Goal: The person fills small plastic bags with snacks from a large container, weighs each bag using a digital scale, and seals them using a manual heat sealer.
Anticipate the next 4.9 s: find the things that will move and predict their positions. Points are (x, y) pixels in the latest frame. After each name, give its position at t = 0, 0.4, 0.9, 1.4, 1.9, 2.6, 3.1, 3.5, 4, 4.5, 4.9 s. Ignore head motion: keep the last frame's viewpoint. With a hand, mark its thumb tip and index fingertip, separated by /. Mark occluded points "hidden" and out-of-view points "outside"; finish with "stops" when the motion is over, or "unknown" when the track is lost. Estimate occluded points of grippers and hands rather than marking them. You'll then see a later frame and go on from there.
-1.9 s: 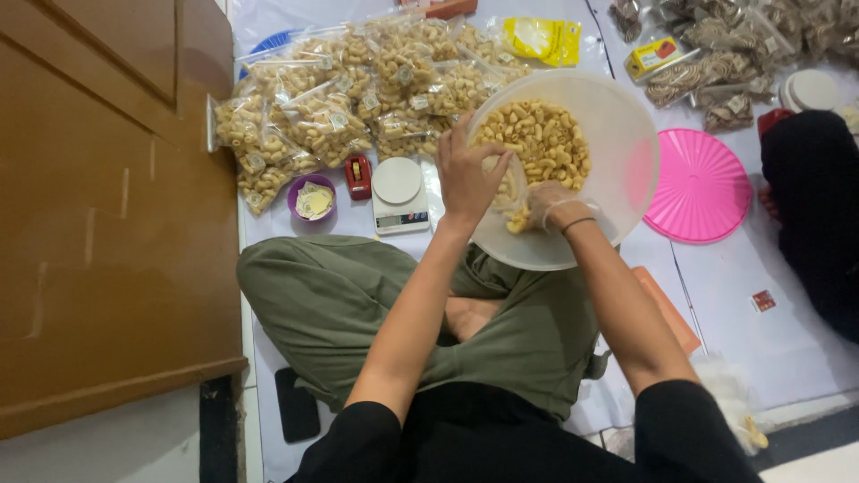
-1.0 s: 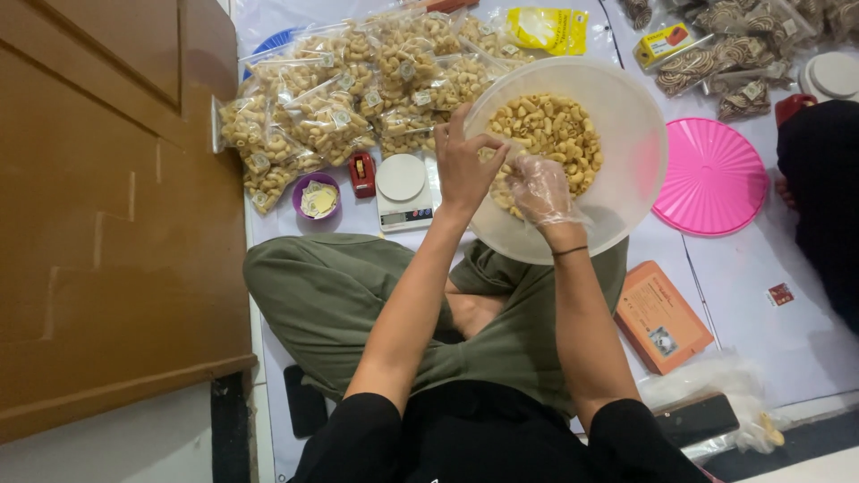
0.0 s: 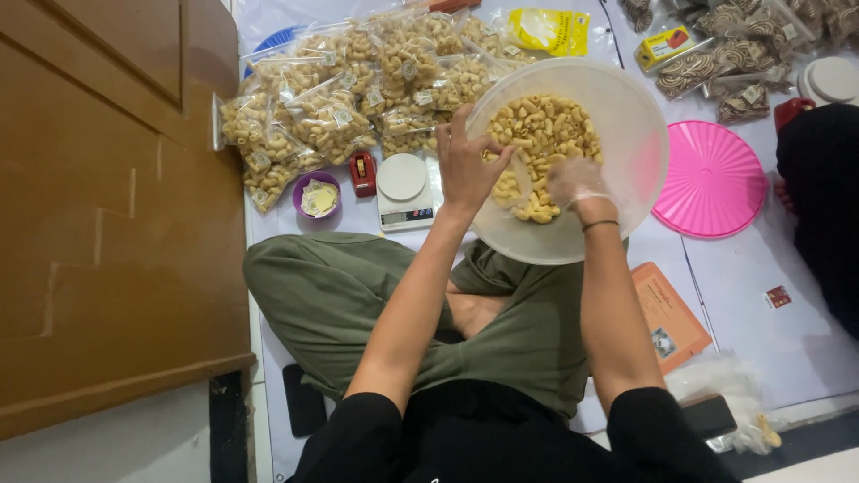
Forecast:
right hand: (551, 188)/(548, 180) (538, 209)/(541, 215) (554, 207)/(551, 190) (519, 186)/(521, 155) (581, 160)/(582, 157) (540, 217)/(542, 212) (550, 205)/(554, 192) (516, 209)/(515, 178) (538, 184)/(526, 164) (540, 209)/(548, 206) (540, 219)/(540, 218)

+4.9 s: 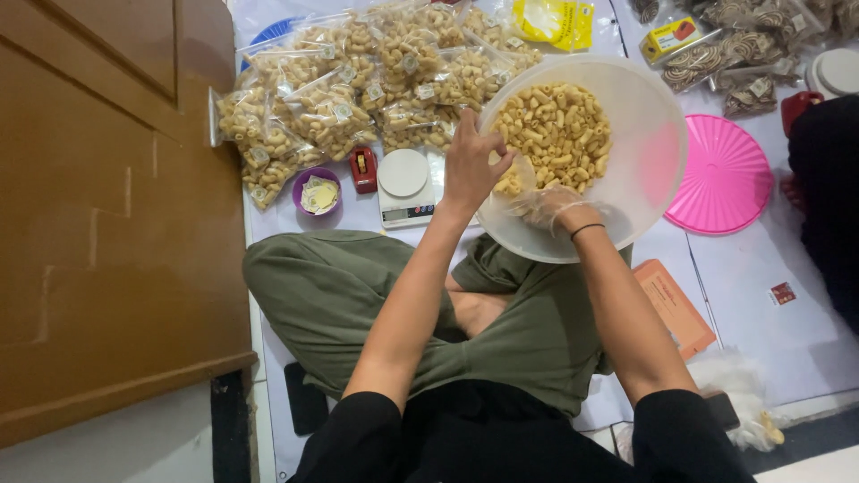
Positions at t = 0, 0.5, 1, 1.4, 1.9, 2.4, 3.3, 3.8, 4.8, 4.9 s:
right hand: (542, 215)/(542, 213) (521, 204)/(524, 183) (524, 178)/(521, 156) (544, 188)/(542, 175) (548, 202)/(550, 200) (521, 193)/(520, 172) (540, 198)/(545, 199) (556, 201)/(556, 201) (571, 149)/(557, 143) (564, 164)/(555, 158)

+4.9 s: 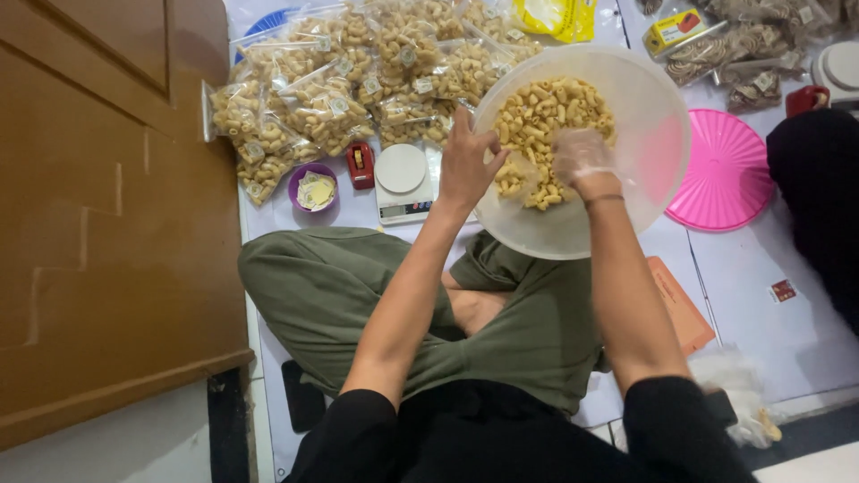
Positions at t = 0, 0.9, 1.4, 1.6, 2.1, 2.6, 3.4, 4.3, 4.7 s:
right hand: (563, 160)/(555, 155) (555, 190)/(558, 194) (545, 214)/(542, 214) (532, 209)/(529, 199) (567, 156)/(568, 155) (548, 200)/(554, 195) (525, 185)/(527, 162) (549, 184)/(547, 176) (571, 166)/(559, 148)

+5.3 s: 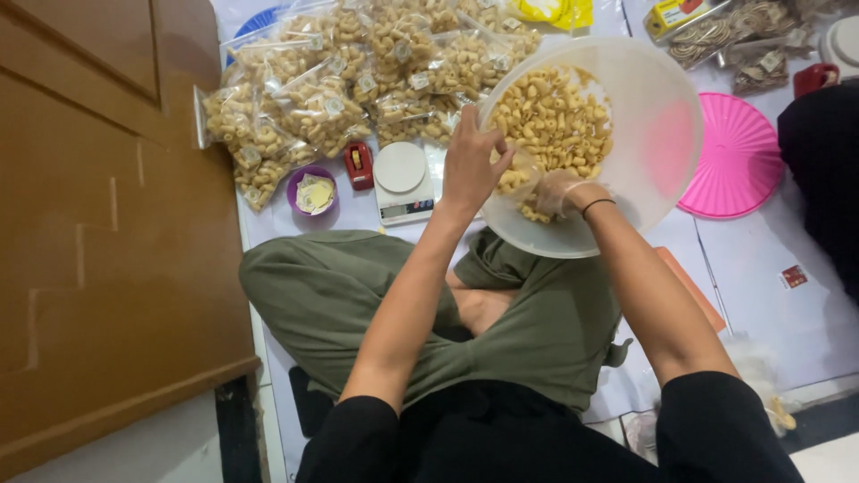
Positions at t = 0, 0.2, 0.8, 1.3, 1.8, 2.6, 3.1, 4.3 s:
right hand: (542, 205)/(547, 206) (551, 204)/(554, 193) (555, 161)/(551, 157) (548, 179)/(542, 168) (539, 175)/(543, 146) (563, 190)/(578, 184) (562, 189)/(567, 182) (539, 171)/(534, 159)

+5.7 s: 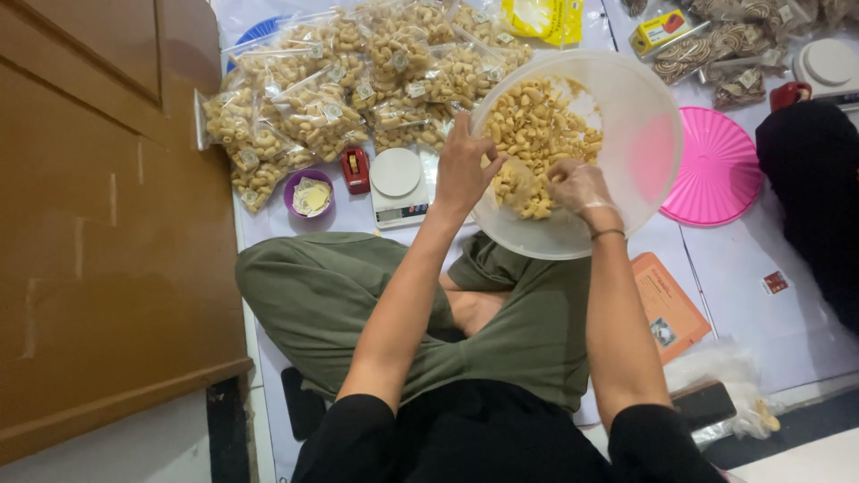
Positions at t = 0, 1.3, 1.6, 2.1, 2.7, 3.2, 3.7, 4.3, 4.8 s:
large translucent plastic snack container: (576, 154) (576, 153) (577, 154) (576, 153) (576, 152) (582, 151) (588, 146) (594, 110) (586, 115)
small clear plastic snack bag: (514, 184) (516, 182) (514, 183) (510, 182) (512, 185) (512, 179) (519, 174) (539, 128) (556, 39)
left hand: (505, 158)/(491, 161) (505, 159)/(493, 160) (505, 159)/(492, 160) (506, 160)/(492, 161) (506, 157)/(492, 160) (507, 159)/(494, 160) (515, 146)/(500, 148) (550, 92)/(534, 101) outside
right hand: (546, 189)/(547, 181) (558, 165)/(546, 152) (535, 201)/(544, 192) (545, 222)/(550, 209) (554, 180)/(558, 165) (526, 180)/(526, 164) (571, 168)/(568, 155) (524, 195)/(552, 177) (520, 173)/(535, 164)

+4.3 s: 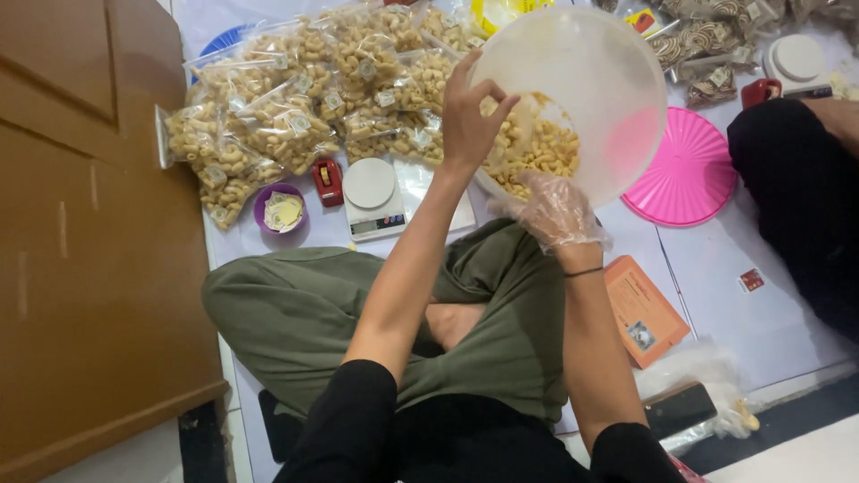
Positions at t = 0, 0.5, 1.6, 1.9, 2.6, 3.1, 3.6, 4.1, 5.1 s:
large translucent plastic snack container: (564, 114) (557, 120) (536, 115) stops
small clear plastic snack bag: (510, 134) (517, 48) (369, 195) (389, 199) (347, 187) stops
left hand: (518, 99)/(502, 108) outside (344, 170)/(339, 179) (356, 187)/(348, 186) (369, 191)/(368, 194) (296, 210)/(283, 205) (388, 208)/(349, 205) (381, 206)/(357, 218) (368, 212)/(390, 207)
right hand: (496, 203)/(524, 184) (492, 180)/(508, 170) (397, 184)/(407, 182) (389, 169)/(402, 166) (393, 173)/(405, 165) (399, 180)/(408, 168) (395, 195)/(406, 183) (381, 202)/(388, 191) (379, 204)/(382, 194)

